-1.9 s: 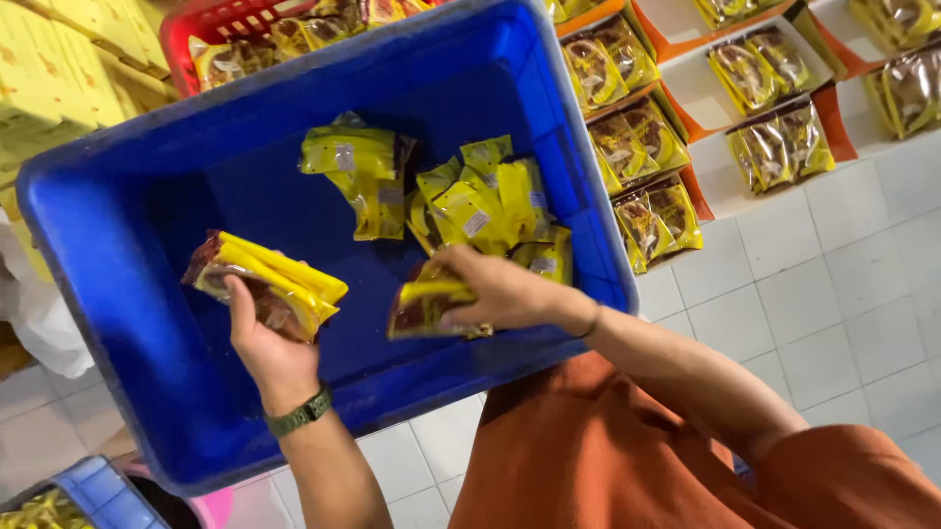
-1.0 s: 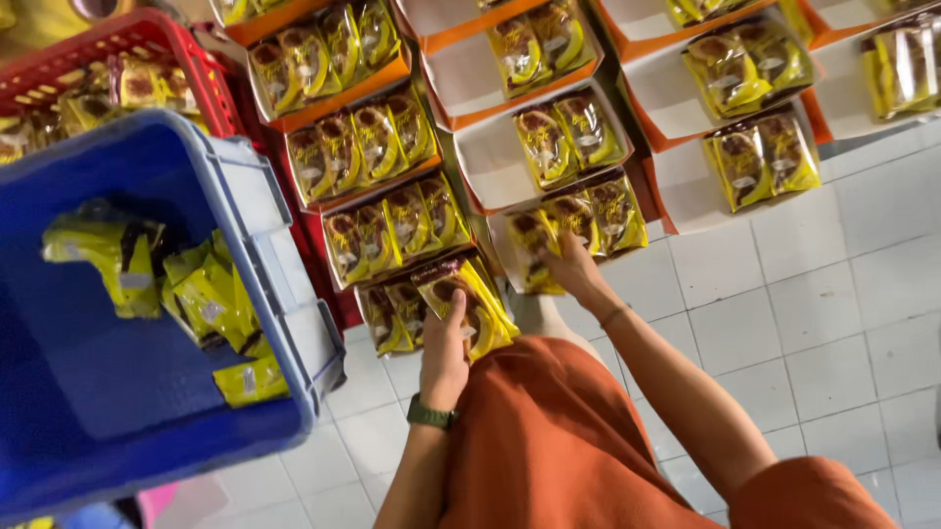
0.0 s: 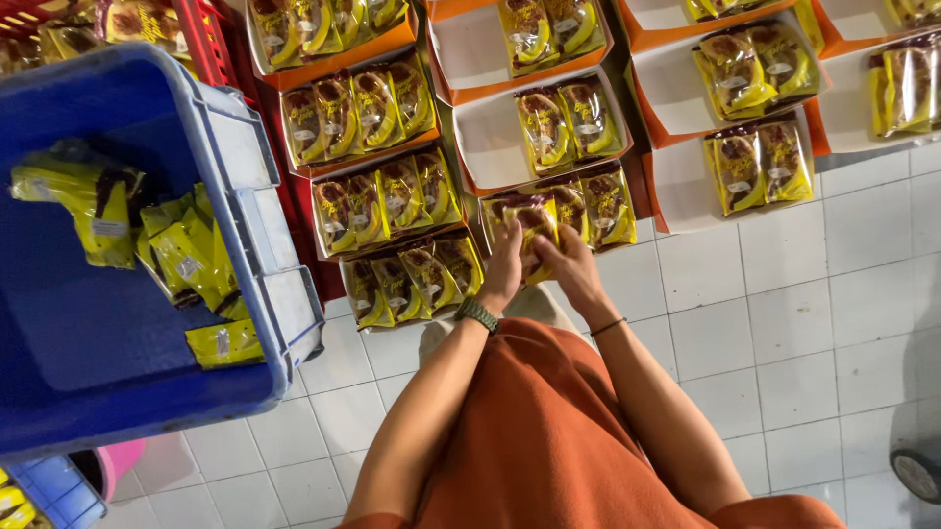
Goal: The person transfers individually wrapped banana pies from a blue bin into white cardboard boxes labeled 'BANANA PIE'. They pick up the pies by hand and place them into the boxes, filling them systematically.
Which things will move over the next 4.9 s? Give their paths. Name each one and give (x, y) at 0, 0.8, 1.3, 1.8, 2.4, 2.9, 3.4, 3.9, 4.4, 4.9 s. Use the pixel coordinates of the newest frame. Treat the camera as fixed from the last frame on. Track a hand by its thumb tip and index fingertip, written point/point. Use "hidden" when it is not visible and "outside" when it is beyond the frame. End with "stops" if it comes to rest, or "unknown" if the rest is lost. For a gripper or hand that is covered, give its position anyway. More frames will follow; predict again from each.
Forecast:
stack of yellow wrapped banana pies: (194, 257) (194, 257) (194, 257) (194, 257) (194, 257) (194, 257) (190, 286) outside outside (24, 346)
left hand: (531, 222)/(525, 218) (522, 285)/(521, 243) (516, 290)/(522, 244) (547, 259)/(559, 225) (563, 251)/(560, 199) (229, 343)/(230, 329) (209, 332)/(221, 336) outside (38, 343)/(74, 309) (42, 361)/(41, 319)
right hand: (536, 243)/(540, 232) (557, 236)/(561, 208) (546, 263)/(521, 232) (566, 249)/(575, 206) (558, 245)/(567, 205) (497, 239)/(485, 214) (246, 278)/(223, 255) outside/(43, 311) outside (25, 372)/(89, 338)

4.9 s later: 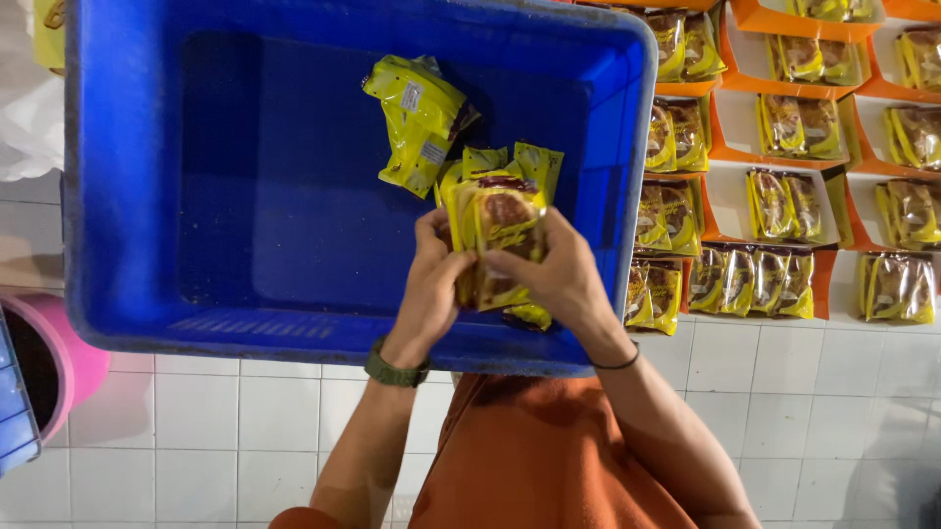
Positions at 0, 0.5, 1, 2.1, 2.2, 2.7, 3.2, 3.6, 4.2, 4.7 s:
stack of yellow wrapped banana pies: (496, 240) (469, 267) (361, 265) (301, 277) (299, 278) (302, 275) (300, 274) (300, 268) (307, 272) (596, 286)
stack of yellow wrapped banana pies: hidden hidden (485, 190) (499, 204) (503, 185) (421, 190) (416, 240) (417, 231) (425, 270) (779, 214)
left hand: (486, 259)/(462, 218) (358, 214)/(425, 215) (349, 249)/(347, 227) (277, 279)/(289, 247) (278, 280)/(298, 253) (284, 277)/(288, 247) (275, 274)/(286, 244) (276, 271)/(281, 240) (284, 278)/(286, 240) (605, 282)/(596, 246)
right hand: (477, 265)/(523, 252) (485, 278)/(506, 266) (481, 206)/(502, 158) (517, 195)/(499, 190) (510, 178)/(502, 190) (463, 191)/(460, 179) (434, 234)/(420, 230) (432, 263)/(454, 271) (433, 270)/(419, 259) (788, 227)/(785, 242)

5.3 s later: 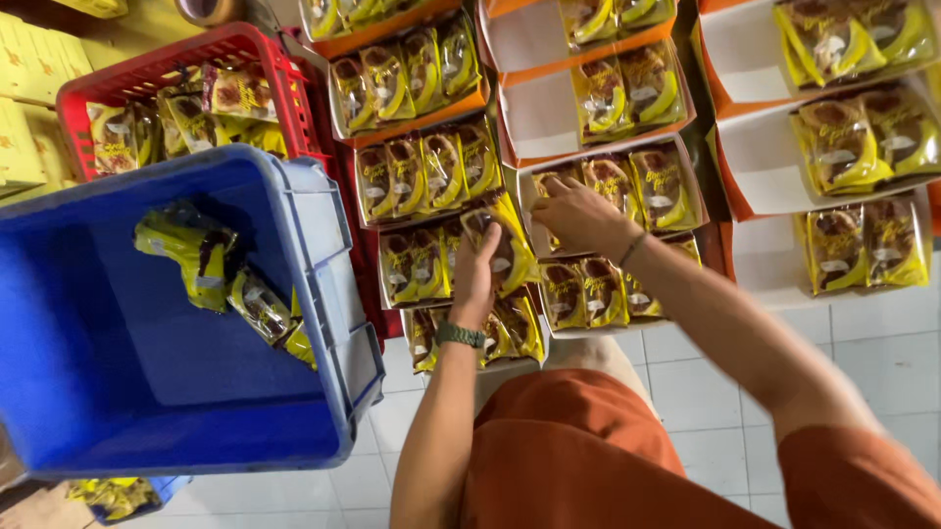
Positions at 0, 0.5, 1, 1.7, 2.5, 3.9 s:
stack of yellow wrapped banana pies: (500, 242) (539, 226) (552, 211) (540, 208) (551, 211) (551, 211)
stack of yellow wrapped banana pies: (562, 198) (577, 190) (592, 207) (579, 207) (587, 203) (587, 203)
stack of yellow wrapped banana pies: (260, 306) (260, 306) (260, 306) (260, 306) (260, 306) (129, 362)
left hand: (500, 232)/(497, 228) (544, 215)/(524, 216) (558, 228)/(525, 211) (578, 225)/(575, 194) (576, 289)/(581, 256) (104, 387)/(133, 344)
right hand: (558, 239)/(538, 232) (579, 231)/(576, 219) (586, 207)/(577, 204) (581, 242)/(576, 201) (612, 214)/(617, 167) (181, 410)/(114, 404)

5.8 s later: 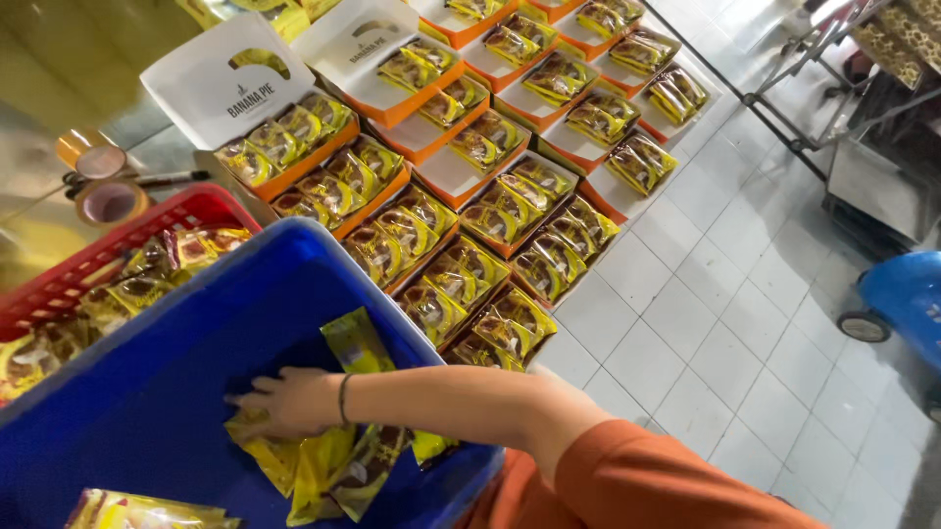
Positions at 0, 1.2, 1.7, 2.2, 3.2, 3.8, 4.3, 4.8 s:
stack of yellow wrapped banana pies: hidden hidden hidden (494, 285) (472, 145) (522, 164) (473, 190) (457, 180)
bunch of yellow wrapped banana pies: (294, 448) (362, 378) (460, 305) (522, 251) (547, 189) (531, 173) (543, 187) (582, 198)
right hand: (270, 453)/(236, 444) (434, 383)/(407, 361) (506, 326)/(516, 316) (562, 254)/(568, 254) (569, 166)/(555, 170) (552, 151)/(532, 156) (560, 171)/(545, 166) (596, 185)/(584, 178)

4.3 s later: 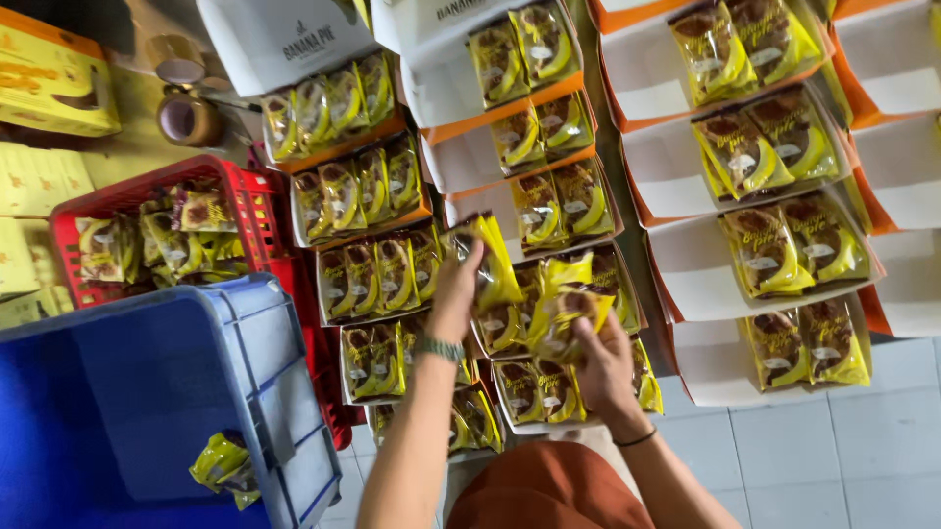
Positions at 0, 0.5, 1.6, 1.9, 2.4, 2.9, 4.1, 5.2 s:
stack of yellow wrapped banana pies: (487, 260) (489, 228) (506, 214) (506, 211) (500, 219) (500, 219) (507, 219) (476, 234)
bunch of yellow wrapped banana pies: (569, 312) (640, 334) (649, 343) (646, 344) (549, 285) (469, 229) (464, 226) (444, 241)
stack of yellow wrapped banana pies: (225, 467) (225, 467) (225, 467) (225, 467) (225, 467) (225, 467) (225, 467) (245, 442)
left hand: (487, 250)/(474, 258) (500, 220)/(487, 221) (510, 232)/(477, 208) (538, 221)/(491, 203) (465, 253)/(470, 240) (458, 307)/(461, 276) (496, 240)/(478, 204) (226, 460)/(209, 445)
right hand: (578, 328)/(571, 302) (649, 351)/(653, 322) (659, 358)/(662, 332) (654, 357)/(657, 331) (558, 292)/(555, 270) (468, 230)/(492, 223) (515, 262)/(502, 212) (206, 510)/(187, 503)

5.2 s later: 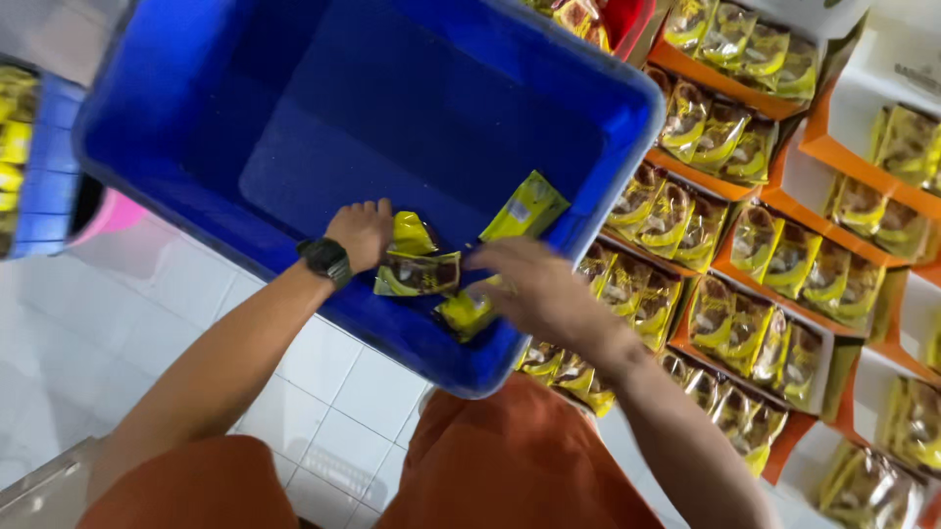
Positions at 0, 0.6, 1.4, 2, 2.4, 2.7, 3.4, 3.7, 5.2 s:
stack of yellow wrapped banana pies: (410, 242) (373, 172) (407, 204) (336, 179) (346, 182) (372, 185) (395, 224) (408, 241) (462, 233)
bunch of yellow wrapped banana pies: (523, 210) (523, 210) (523, 210) (481, 233) (466, 324) (472, 314) (473, 245) (504, 264) (534, 390)
left hand: (397, 246)/(389, 220) (343, 153)/(381, 144) (407, 217)/(422, 196) (328, 160)/(352, 163) (342, 163)/(365, 163) (363, 168)/(393, 169) (382, 199)/(426, 215) (394, 211)/(437, 214) (612, 462)/(605, 456)
right hand: (491, 292)/(481, 272) (442, 273)/(436, 254) (418, 163)/(429, 141) (493, 235)/(483, 232) (466, 310)/(463, 305) (477, 322)/(474, 298) (467, 280)/(456, 278) (502, 301)/(495, 283) (510, 387)/(543, 344)

